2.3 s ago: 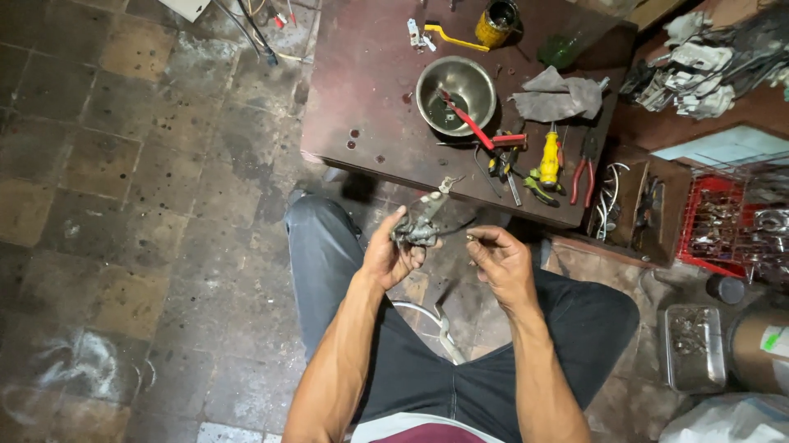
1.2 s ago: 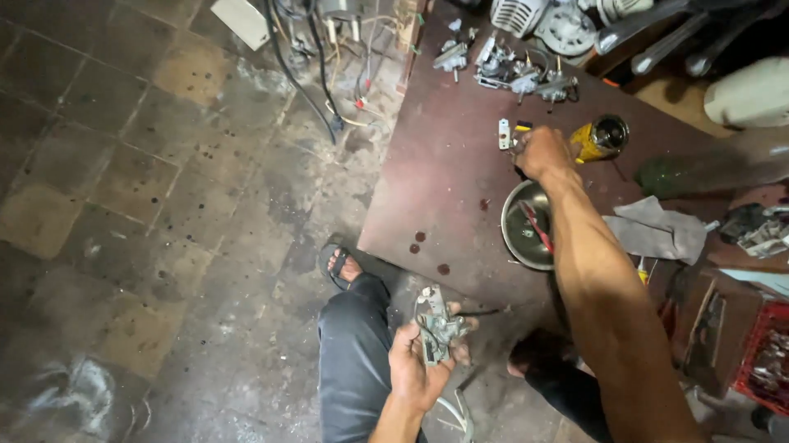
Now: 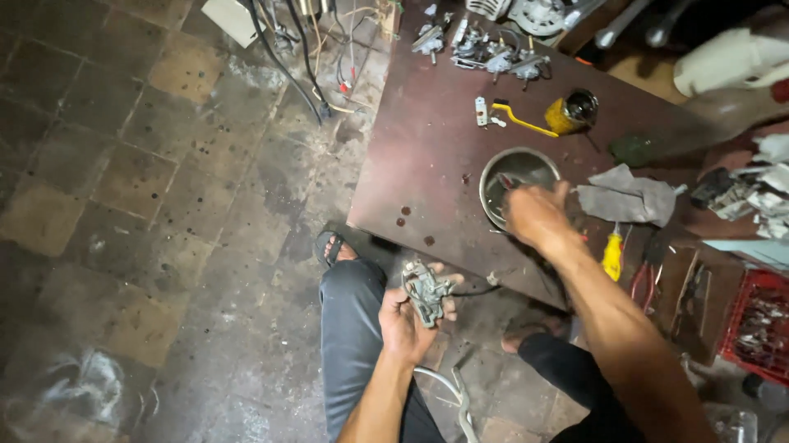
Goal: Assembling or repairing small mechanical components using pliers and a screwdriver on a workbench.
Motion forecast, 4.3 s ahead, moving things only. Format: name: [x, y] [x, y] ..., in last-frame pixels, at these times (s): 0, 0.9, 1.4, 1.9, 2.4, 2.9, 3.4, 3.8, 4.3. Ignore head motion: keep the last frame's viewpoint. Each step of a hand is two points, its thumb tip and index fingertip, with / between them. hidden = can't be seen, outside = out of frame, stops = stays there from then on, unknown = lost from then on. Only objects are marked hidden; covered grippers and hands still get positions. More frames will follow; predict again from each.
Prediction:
grey metal valve body: [425, 292] [496, 322] [516, 345] [518, 348] [448, 315] [439, 302] [429, 290] [437, 298] [447, 303]
red-handled screwdriver: [572, 233] [572, 233] [572, 233] [572, 233] [572, 233] [544, 226] [548, 349] [496, 403] [494, 398]
metal mounting plate with black wire: [427, 299] [497, 331] [521, 358] [523, 359] [451, 325] [439, 309] [432, 296] [437, 305] [446, 310]
left hand: [406, 289]/[438, 265] [488, 331]/[482, 314] [496, 333]/[519, 330] [496, 338]/[515, 333] [439, 312]/[446, 295] [417, 284]/[438, 288] [410, 275]/[430, 278] [420, 283]/[442, 282] [428, 282]/[449, 289]
right hand: [518, 217]/[517, 224] [510, 352]/[519, 349] [567, 345]/[558, 333] [562, 344]/[555, 329] [569, 328]/[571, 323] [551, 227]/[548, 214] [534, 363]/[541, 334] [484, 402]/[479, 376] [485, 392]/[476, 370]

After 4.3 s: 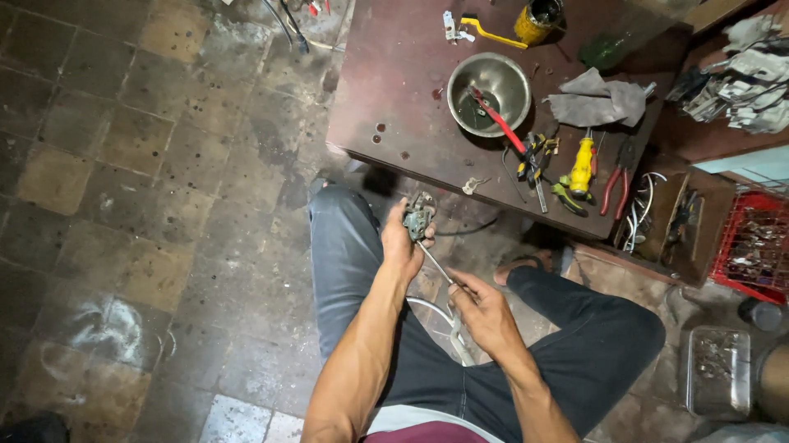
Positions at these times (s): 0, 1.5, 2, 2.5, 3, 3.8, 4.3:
grey metal valve body: [419, 217] [442, 221] stops
red-handled screwdriver: [452, 283] [481, 247] [483, 247] [498, 245] [517, 250] [516, 251] [510, 245]
metal mounting plate with black wire: [418, 224] [449, 225] stops
left hand: [399, 197]/[421, 204] [423, 203]/[438, 211] [423, 205]/[439, 212] stops
right hand: [454, 292]/[446, 274] [477, 251]/[480, 250] [474, 250]/[478, 245] [482, 247]/[483, 241] [481, 251]/[485, 245] [475, 251]/[481, 243] [467, 248]/[474, 241]

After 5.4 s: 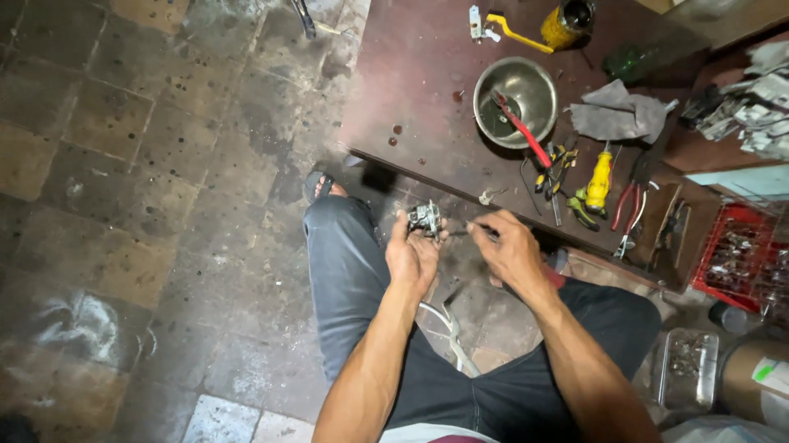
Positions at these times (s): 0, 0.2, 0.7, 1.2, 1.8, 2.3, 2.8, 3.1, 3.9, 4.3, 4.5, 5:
grey metal valve body: [424, 219] [418, 220] [404, 220] [412, 228] [414, 225] [425, 233] [431, 230] [430, 230] [431, 231] stops
red-handled screwdriver: [524, 256] [507, 245] [471, 223] [484, 218] [519, 228] [486, 335] [467, 304] [460, 297] [491, 287] stops
metal mounting plate with black wire: [433, 220] [427, 220] [408, 228] [415, 237] [419, 236] [429, 245] [434, 241] [432, 241] [434, 242] stops
red-handled cleaning brush: [524, 130] [524, 130] [524, 130] [524, 130] [546, 144] stops
left hand: [398, 211]/[420, 215] [390, 214]/[407, 214] [385, 211]/[397, 211] [385, 200]/[403, 215] [382, 199]/[409, 213] [393, 213]/[429, 213] [417, 214]/[430, 212] [415, 214]/[426, 211] [402, 217]/[423, 222] [405, 220]/[435, 221] [403, 222]/[436, 221] [405, 220]/[441, 217]
right hand: [470, 232]/[472, 229] [457, 180]/[455, 180] [479, 167]/[468, 170] [509, 148]/[492, 165] [541, 158]/[530, 181] [477, 339]/[470, 320] [464, 313]/[463, 290] [460, 308]/[450, 283] [465, 277]/[474, 279] [460, 277]/[470, 274] [458, 278]/[467, 269] [463, 275]/[463, 271]

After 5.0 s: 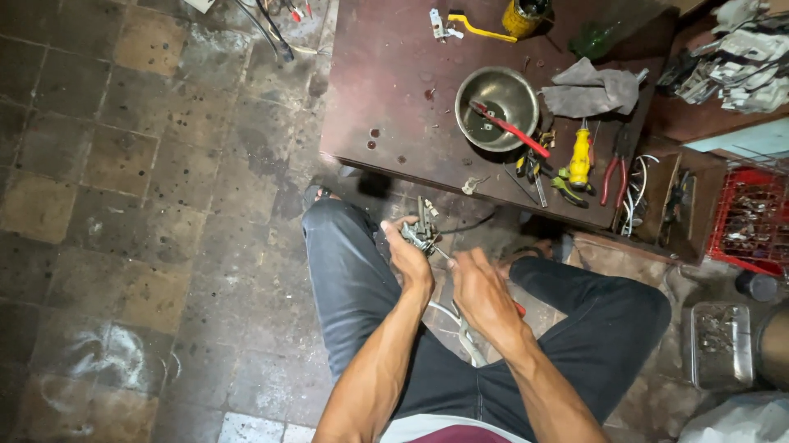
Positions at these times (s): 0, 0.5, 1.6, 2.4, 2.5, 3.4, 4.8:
grey metal valve body: [422, 231] [420, 231] [419, 234] [418, 233] [417, 234] [404, 233] hidden
metal mounting plate with black wire: [425, 241] [424, 241] [423, 244] [421, 243] [421, 244] [408, 243] hidden
left hand: [390, 221]/[426, 215] [390, 220]/[422, 217] [388, 225]/[416, 221] [384, 227]/[415, 220] [384, 228]/[415, 221] [369, 227]/[394, 222] unknown
right hand: [453, 268]/[454, 265] [454, 268]/[451, 268] [447, 272]/[454, 263] [447, 272]/[450, 262] [447, 272]/[455, 259] [483, 254]/[478, 240] [469, 275]/[473, 272]

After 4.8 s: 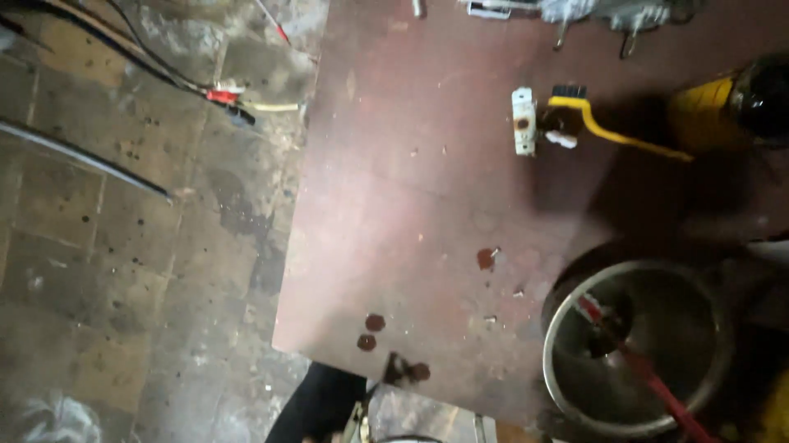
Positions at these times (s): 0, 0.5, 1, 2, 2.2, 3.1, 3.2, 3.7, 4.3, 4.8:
grey metal valve body: hidden [341, 359] [329, 305] [430, 291] [433, 294] [412, 226] [406, 222] [389, 215] [406, 214] [407, 214]
red-handled screwdriver: hidden [438, 378] [447, 260] [483, 320] [476, 324] [467, 277] [478, 248] [465, 226] hidden hidden
metal mounting plate with black wire: hidden [344, 387] [335, 319] [438, 299] [442, 300] [415, 232] [406, 230] [389, 221] [407, 216] [410, 220]
small perforated metal bracket: hidden hidden hidden hidden hidden [442, 235] [458, 223] [450, 216] [449, 208] [449, 208]
right hand: [447, 334]/[452, 330] [428, 396]/[424, 384] [441, 260]/[437, 242] [447, 326]/[453, 306] [448, 323]/[449, 308] [444, 242]/[442, 234] [455, 228]/[456, 221] [454, 227]/[459, 213] [406, 233]/[406, 228] [439, 230]/[436, 223]

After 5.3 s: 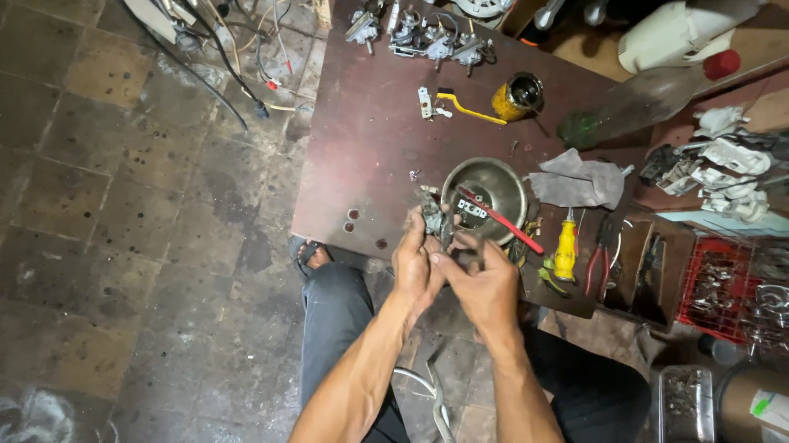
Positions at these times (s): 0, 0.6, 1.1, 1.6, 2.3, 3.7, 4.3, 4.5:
grey metal valve body: [433, 217] [423, 218] [333, 204] [358, 197] [398, 207] [454, 235] [431, 222] [417, 216]
red-handled screwdriver: hidden [500, 271] [436, 280] [441, 257] [515, 271] [547, 228] stops
metal mounting plate with black wire: [443, 230] [470, 227] [409, 235] [398, 214] stops
left hand: [412, 213]/[426, 207] [401, 211]/[434, 201] [311, 203]/[327, 185] [332, 199]/[352, 189] [374, 205]/[392, 202] [440, 236]/[441, 216] [414, 224]/[422, 210] [399, 220]/[405, 212]
right hand: [441, 256]/[454, 238] [482, 243]/[482, 237] [421, 242]/[425, 240] [427, 253]/[437, 250] [493, 288]/[476, 271] [463, 254]/[470, 240] [492, 255]/[497, 236] [477, 246]/[481, 228]

